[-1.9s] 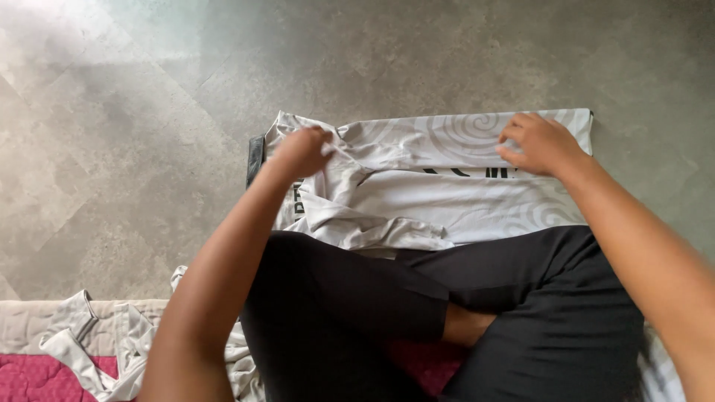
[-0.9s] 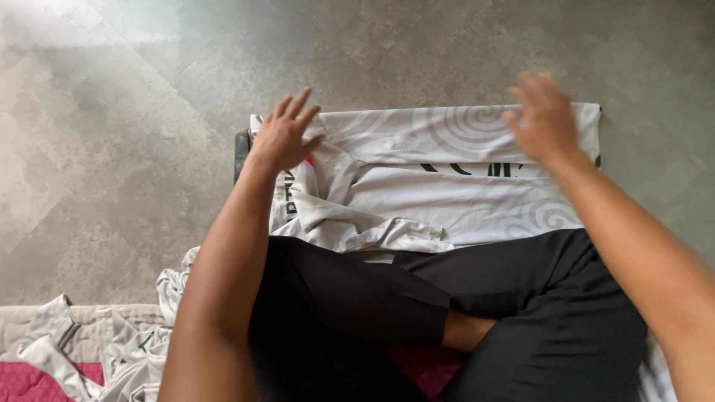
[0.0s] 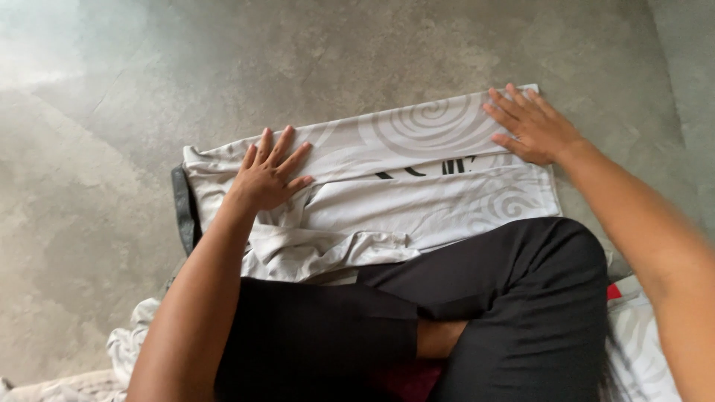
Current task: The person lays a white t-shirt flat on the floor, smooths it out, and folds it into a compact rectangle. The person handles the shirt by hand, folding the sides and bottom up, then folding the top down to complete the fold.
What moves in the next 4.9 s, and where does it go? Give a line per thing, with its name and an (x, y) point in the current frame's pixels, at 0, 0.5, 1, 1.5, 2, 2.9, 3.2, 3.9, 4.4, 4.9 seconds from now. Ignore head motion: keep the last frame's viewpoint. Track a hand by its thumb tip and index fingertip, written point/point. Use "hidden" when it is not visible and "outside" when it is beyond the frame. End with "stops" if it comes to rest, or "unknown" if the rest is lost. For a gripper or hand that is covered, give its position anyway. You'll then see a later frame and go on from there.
left hand: (310, 181)/(309, 146) (255, 158)/(250, 157) (243, 189)/(249, 180) (260, 175)/(237, 185) (237, 178)/(229, 183) (222, 154)/(223, 145) (214, 152)/(217, 144) (211, 146)/(211, 141) (210, 145)/(214, 143) (205, 146)/(206, 146)
right hand: (494, 140)/(485, 108) (380, 213)/(376, 199) (348, 262)/(360, 251) (394, 190)/(397, 183) (425, 169)/(432, 165) (482, 143)/(481, 122) (505, 113)/(507, 118) (511, 111)/(508, 113) (526, 109)/(516, 104) (525, 104)/(518, 96)

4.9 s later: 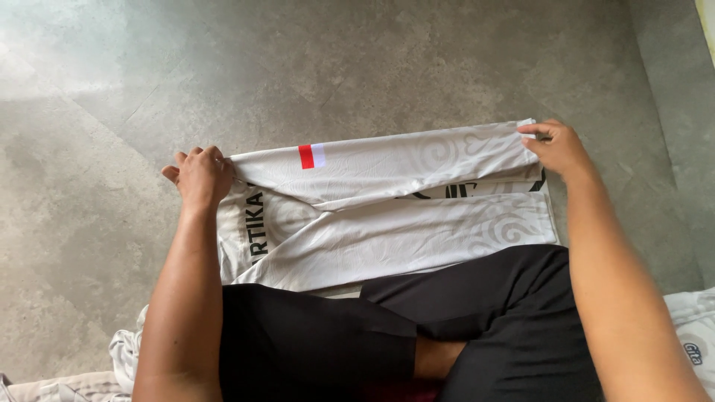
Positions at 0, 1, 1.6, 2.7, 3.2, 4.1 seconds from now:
white long-sleeved jersey with black collar: (382, 205) (384, 206) (387, 205) (381, 194) (388, 191) (376, 193)
left hand: (222, 161)/(222, 161) (225, 162)/(221, 163) (226, 161)/(222, 162) (322, 236)/(326, 167) (281, 160)/(256, 137) (277, 165)/(249, 144)
right hand: (524, 140)/(518, 132) (524, 141)/(518, 130) (525, 142)/(521, 132) (398, 224)/(386, 163) (306, 175)/(303, 148) (479, 154)/(475, 123)

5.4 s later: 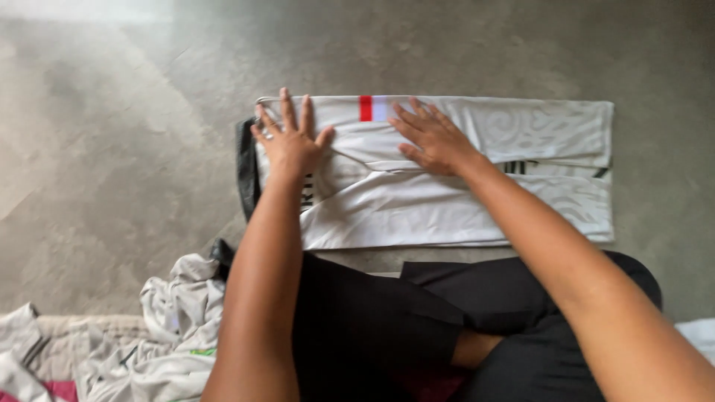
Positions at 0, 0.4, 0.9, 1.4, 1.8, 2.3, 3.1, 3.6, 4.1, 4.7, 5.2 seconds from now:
white long-sleeved jersey with black collar: (430, 171) (424, 169) (435, 169) (446, 178) (438, 144) (418, 127) (429, 124) (437, 127) (439, 126) (438, 132) (392, 126)
left hand: (330, 130)/(306, 101) (332, 129)/(303, 102) (344, 134)/(313, 96) (340, 216)/(321, 138) (330, 183)/(318, 104) (329, 168)/(312, 87) (344, 115)/(323, 84) (444, 117)/(444, 100) (581, 98)/(601, 96) (558, 77)/(570, 80) (473, 76)/(475, 80)
right hand: (398, 148)/(390, 122) (543, 146)/(542, 117) (520, 164)/(524, 115) (499, 212)/(508, 142) (495, 181)/(505, 112) (519, 116)/(528, 87) (558, 109)/(562, 88) (592, 143)/(610, 133) (576, 154)/(589, 157) (564, 152)/(573, 154) (458, 155)/(467, 148)

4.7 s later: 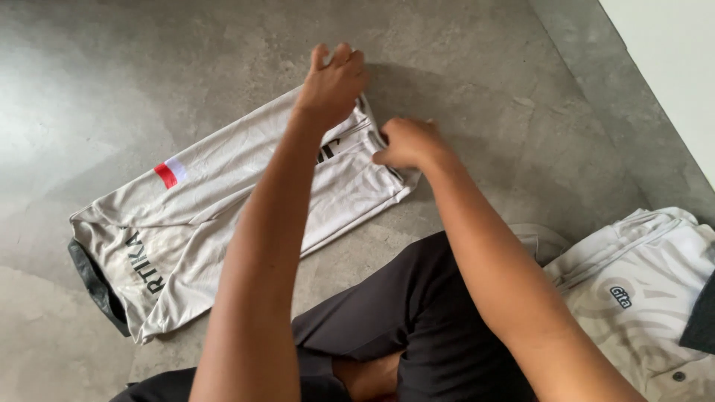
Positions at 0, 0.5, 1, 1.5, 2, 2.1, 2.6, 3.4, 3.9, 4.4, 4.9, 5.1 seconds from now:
white long-sleeved jersey with black collar: (251, 207) (220, 215) (215, 217) (219, 217) (218, 216) (217, 218) (218, 217) (221, 219) stops
left hand: (344, 87)/(356, 83) (266, 131)/(267, 135) (268, 132)/(278, 111) (334, 134)/(314, 101) (337, 117)/(313, 83) (327, 113)/(308, 84) (390, 206)/(380, 183) (326, 202)/(297, 176) (334, 202)/(298, 176) (304, 199)/(296, 192) (291, 154)/(263, 129) (282, 151)/(262, 127)
right hand: (374, 161)/(389, 154) (289, 210)/(300, 195) (303, 176)/(323, 185) (330, 186)/(335, 184) (324, 189)/(330, 175) (320, 193)/(337, 189) (296, 159)/(292, 130) (282, 155)/(273, 134) (276, 169)/(263, 141) (283, 162)/(262, 140) (296, 159)/(270, 134) (282, 138)/(270, 114)

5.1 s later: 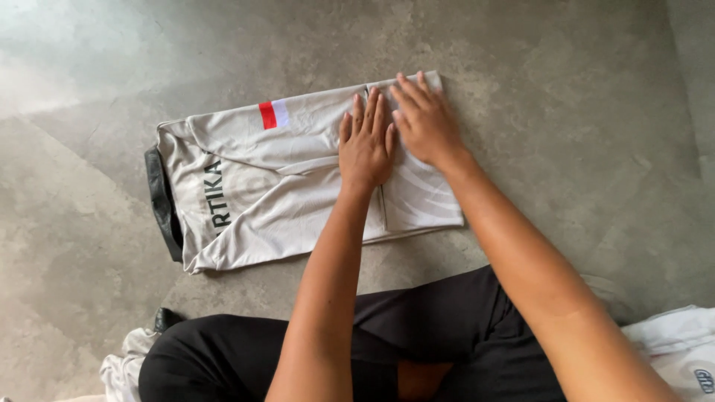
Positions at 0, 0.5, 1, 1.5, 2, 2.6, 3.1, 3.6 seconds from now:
left hand: (393, 127)/(380, 96) (393, 128)/(382, 98) (393, 128)/(383, 97) (393, 128)/(383, 97) (395, 127)/(383, 97) (421, 178)/(401, 135) (444, 263)/(448, 224) (195, 197)/(174, 189)
right hand: (397, 113)/(392, 86) (419, 104)/(434, 75) (417, 117)/(428, 88) (396, 139)/(407, 105) (398, 144)/(412, 112) (402, 129)/(411, 107) (391, 143)/(408, 113) (412, 128)/(422, 105)

